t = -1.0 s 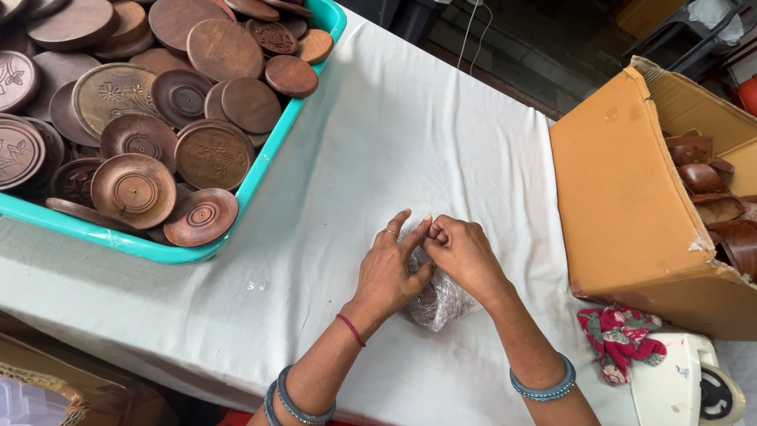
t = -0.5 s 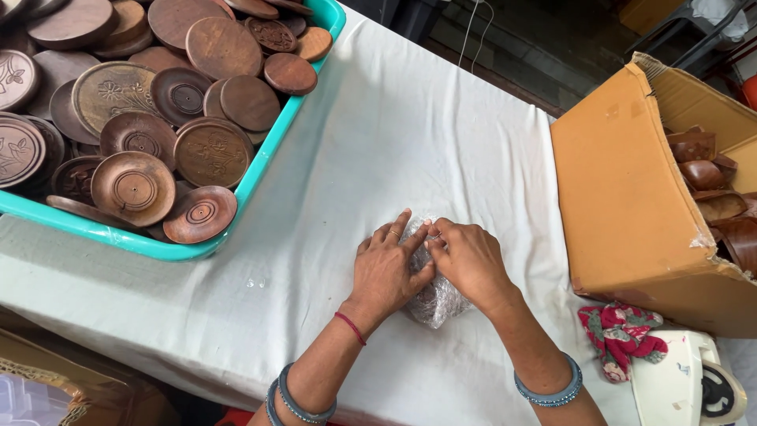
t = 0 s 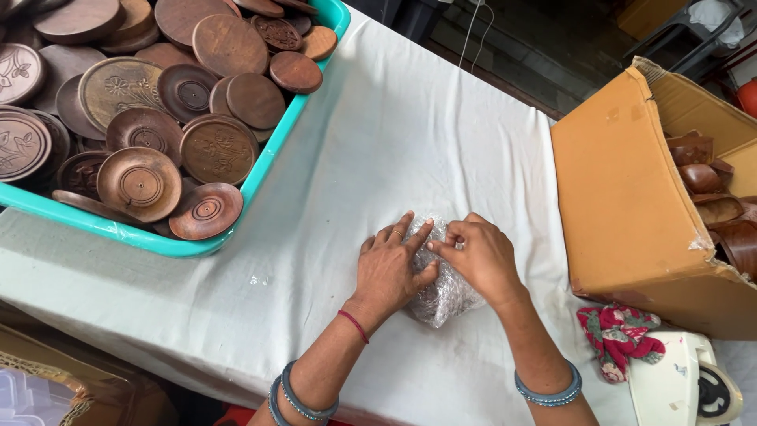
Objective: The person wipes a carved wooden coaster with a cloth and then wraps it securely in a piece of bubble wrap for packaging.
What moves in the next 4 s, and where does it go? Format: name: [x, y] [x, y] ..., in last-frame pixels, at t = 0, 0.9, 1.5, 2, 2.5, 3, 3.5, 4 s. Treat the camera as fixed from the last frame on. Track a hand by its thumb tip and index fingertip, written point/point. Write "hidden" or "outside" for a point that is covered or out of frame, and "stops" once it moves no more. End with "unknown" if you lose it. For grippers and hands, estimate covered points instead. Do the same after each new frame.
bubble-wrapped wooden coaster: [435, 279] [443, 280] [443, 277] [442, 273] [468, 265] [440, 261] [444, 274] [439, 274]
left hand: [434, 265]/[429, 225] [412, 231]/[400, 232] [422, 272]/[401, 236] [424, 272]/[400, 234] [423, 248]/[419, 223] [406, 222]/[404, 218] [418, 231]/[410, 217] [409, 233]/[411, 223]
right hand: [432, 246]/[449, 248] [491, 277]/[491, 269] [485, 283]/[474, 275] [487, 279]/[474, 267] [504, 282]/[500, 248] [444, 304]/[456, 285] [502, 279]/[504, 251] [485, 262]/[472, 245]

